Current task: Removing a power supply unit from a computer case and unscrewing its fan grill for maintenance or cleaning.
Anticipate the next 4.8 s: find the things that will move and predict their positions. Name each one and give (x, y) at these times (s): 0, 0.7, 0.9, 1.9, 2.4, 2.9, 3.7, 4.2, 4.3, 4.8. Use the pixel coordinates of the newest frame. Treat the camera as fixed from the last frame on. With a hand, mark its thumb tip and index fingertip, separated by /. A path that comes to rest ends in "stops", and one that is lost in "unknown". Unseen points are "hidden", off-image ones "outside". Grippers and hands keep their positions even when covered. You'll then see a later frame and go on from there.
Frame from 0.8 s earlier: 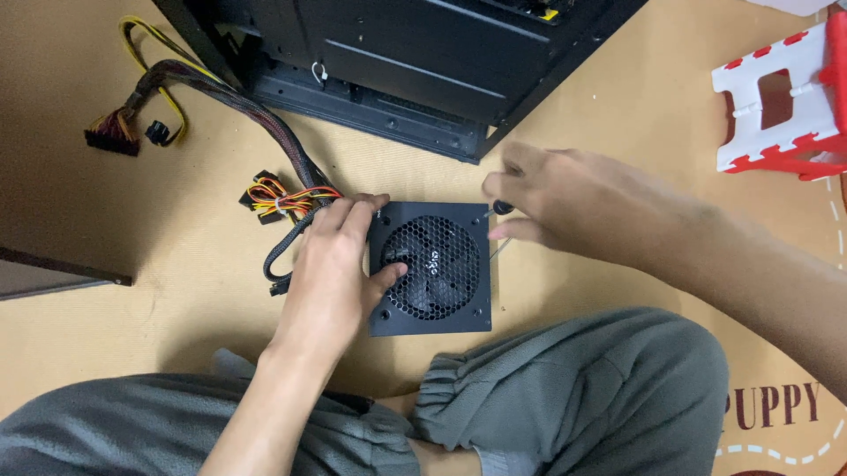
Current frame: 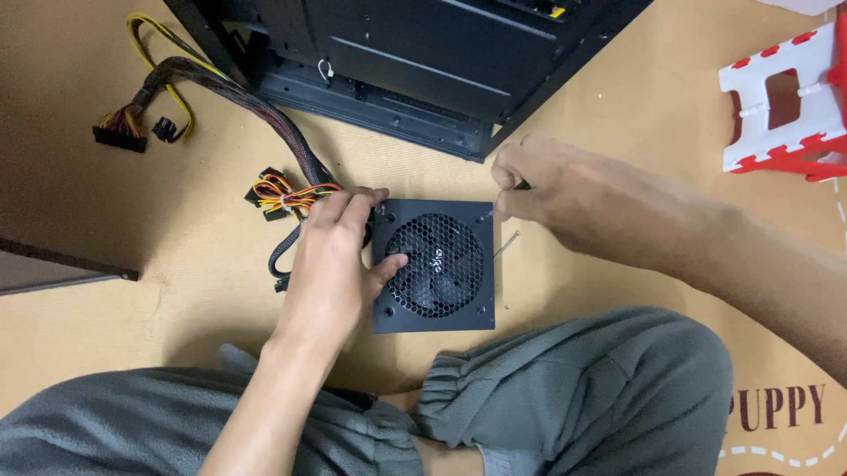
black-handled screwdriver: (511, 194) (513, 187) (516, 188) (516, 195) (649, 179) (669, 231) (381, 184) (380, 191) (379, 193) (374, 189)
left hand: (402, 265)/(384, 195) (448, 251)/(438, 208) (476, 237)/(471, 205) (504, 216)/(499, 208) (514, 211)/(508, 208) (519, 194)/(531, 190) (373, 244)/(367, 212) (382, 240)/(371, 218) stops
right hand: (517, 217)/(522, 203) (506, 200)/(521, 192) (511, 199)/(530, 196) (522, 197)/(523, 194) (651, 186)/(649, 173) (673, 237)/(678, 225) (366, 196)/(372, 179) (367, 206)/(372, 188) (365, 209)/(371, 190) (356, 208)/(378, 186)

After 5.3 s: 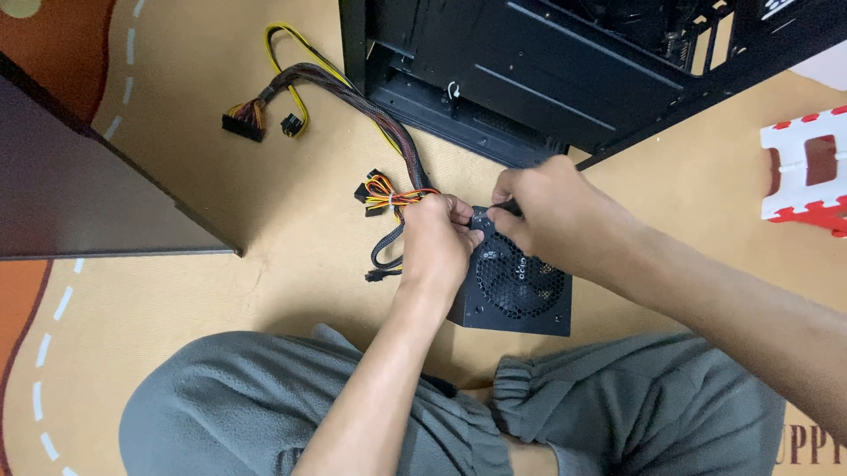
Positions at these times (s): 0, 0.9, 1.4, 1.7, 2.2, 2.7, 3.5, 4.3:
black-handled screwdriver: (504, 208) (499, 206) (496, 205) (496, 205) (495, 206) (545, 237) (629, 289) (607, 337)
left hand: (478, 237)/(472, 218) (470, 237)/(466, 213) (442, 228)/(444, 202) (436, 225)/(446, 203) (422, 225)/(435, 209) (472, 226)/(473, 222) (489, 220)/(489, 220) (489, 209)/(468, 202)
right hand: (498, 208)/(501, 207) (487, 210)/(512, 213) (499, 212)/(492, 203) (497, 197)/(504, 202) (494, 213)/(502, 201) (504, 215)/(501, 208) (618, 288)/(622, 286) (607, 341)/(628, 347)

